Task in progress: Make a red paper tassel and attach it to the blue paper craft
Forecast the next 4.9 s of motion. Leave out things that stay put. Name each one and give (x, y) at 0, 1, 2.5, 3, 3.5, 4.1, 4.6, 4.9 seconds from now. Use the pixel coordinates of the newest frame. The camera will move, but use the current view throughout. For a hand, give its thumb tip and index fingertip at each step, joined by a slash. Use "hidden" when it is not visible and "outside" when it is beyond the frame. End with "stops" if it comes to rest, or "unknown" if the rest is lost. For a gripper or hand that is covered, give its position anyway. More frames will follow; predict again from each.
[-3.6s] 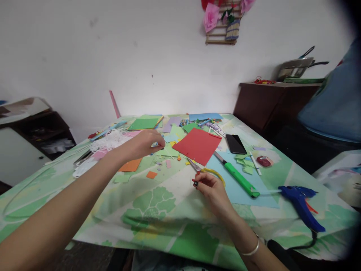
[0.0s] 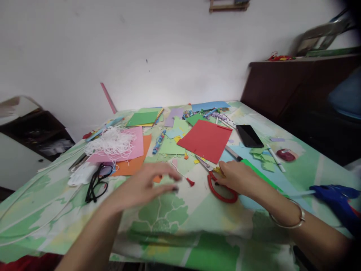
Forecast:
scissors with red and yellow handles: (213, 176) (222, 159) (212, 168) (212, 168) (212, 169) (212, 169) (213, 166) (214, 165)
tiny orange paper piece: (186, 157) (180, 146) (193, 155) (192, 156) (191, 157) (190, 158) (189, 157) (191, 154)
left hand: (173, 176)/(176, 171) (181, 146)/(180, 145) (194, 153)/(195, 152) (195, 154)/(196, 153) (193, 157)/(194, 155) (190, 158)/(193, 156) (191, 156)/(191, 155) (191, 153)/(191, 151)
right hand: (218, 176)/(221, 175) (220, 163)/(215, 155) (206, 177)/(207, 168) (203, 177)/(206, 168) (207, 178)/(206, 169) (211, 177)/(206, 169) (212, 175)/(209, 166) (209, 176)/(212, 169)

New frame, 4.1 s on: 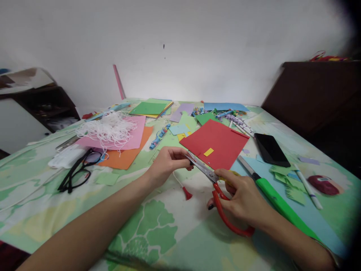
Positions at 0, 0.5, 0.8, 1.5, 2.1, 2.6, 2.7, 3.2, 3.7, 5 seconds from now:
left hand: (192, 164)/(196, 161) (193, 161)/(194, 160) (194, 158)/(195, 155) (196, 161)/(196, 155) (196, 161)/(195, 155) (196, 160)/(193, 153) (196, 160)/(193, 153) (196, 157)/(193, 150) (195, 160)/(192, 152) (196, 162)/(194, 151)
right hand: (215, 194)/(210, 181) (217, 191)/(214, 178) (213, 193)/(217, 184) (214, 197)/(214, 185) stops

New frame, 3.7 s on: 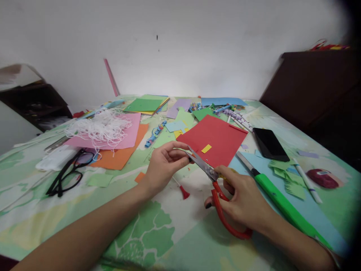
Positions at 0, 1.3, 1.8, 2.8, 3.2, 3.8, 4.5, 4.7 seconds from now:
right hand: (211, 194)/(212, 182) (213, 192)/(211, 183) (211, 193)/(212, 184) (208, 195)/(211, 186) (203, 201)/(207, 186) (202, 201)/(208, 187) (204, 199)/(209, 189) (205, 198)/(209, 187)

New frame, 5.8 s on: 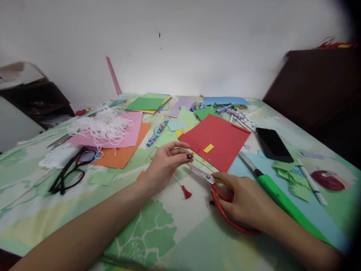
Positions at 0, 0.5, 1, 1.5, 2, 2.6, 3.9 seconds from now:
scissors with red and yellow handles: (217, 185) (211, 189) stops
tiny orange paper piece: (192, 155) (203, 168) (213, 183) (214, 185) (213, 186) (212, 182) (217, 176)
left hand: (193, 157)/(190, 147) (204, 169)/(196, 160) (215, 185)/(202, 172) (217, 186)/(202, 173) (218, 187)/(202, 173) (214, 182)/(204, 171) (161, 141)/(162, 136)
right hand: (217, 195)/(212, 183) (220, 193)/(209, 185) (216, 184)/(208, 179) (215, 186)/(212, 183) (213, 188)/(211, 184) (215, 184)/(210, 179) (215, 176)/(214, 181)

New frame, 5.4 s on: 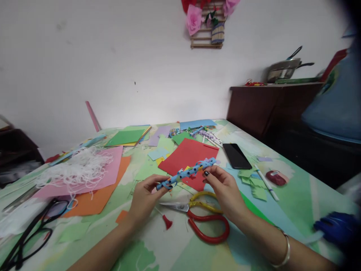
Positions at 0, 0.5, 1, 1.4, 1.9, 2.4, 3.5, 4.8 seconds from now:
tiny orange paper piece: (204, 172) (209, 165) (210, 165) (216, 163) (217, 162) (215, 163) outside hidden
blue polka-dot paper craft: (187, 173) (194, 177) (196, 180) (198, 182) (199, 185) (189, 204) (210, 266) (210, 266)
left hand: (170, 185)/(171, 180) (180, 202)/(181, 195) (182, 207)/(182, 200) (181, 210)/(181, 203) (185, 211)/(182, 206) (172, 242)/(169, 229) outside (219, 232)/(226, 240)
right hand: (205, 172)/(205, 174) (210, 166)/(210, 168) (211, 166)/(212, 169) (217, 163)/(217, 166) (218, 161)/(218, 165) (217, 165)/(216, 165) outside (347, 256)/(358, 246)

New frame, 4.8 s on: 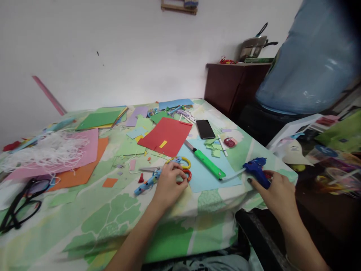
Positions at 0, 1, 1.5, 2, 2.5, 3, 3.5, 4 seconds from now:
blue polka-dot paper craft: (156, 176) (166, 169) (163, 169) (164, 193) stops
blue hot glue gun: (257, 170) (285, 160) (239, 177) (227, 192) (226, 194) (228, 195) stops
left hand: (183, 178)/(187, 180) (163, 176)/(158, 164) (160, 185)/(159, 181) (166, 221)/(161, 212) (164, 222)/(161, 214) (166, 223)/(161, 214) (167, 223)/(161, 216) (167, 225)/(161, 217)
right hand: (253, 177)/(262, 172) (279, 170)/(285, 165) (231, 187)/(223, 188) (214, 203)/(214, 219) (214, 205)/(215, 222) (213, 206)/(215, 211) (213, 206)/(215, 222) (212, 209)/(213, 218)

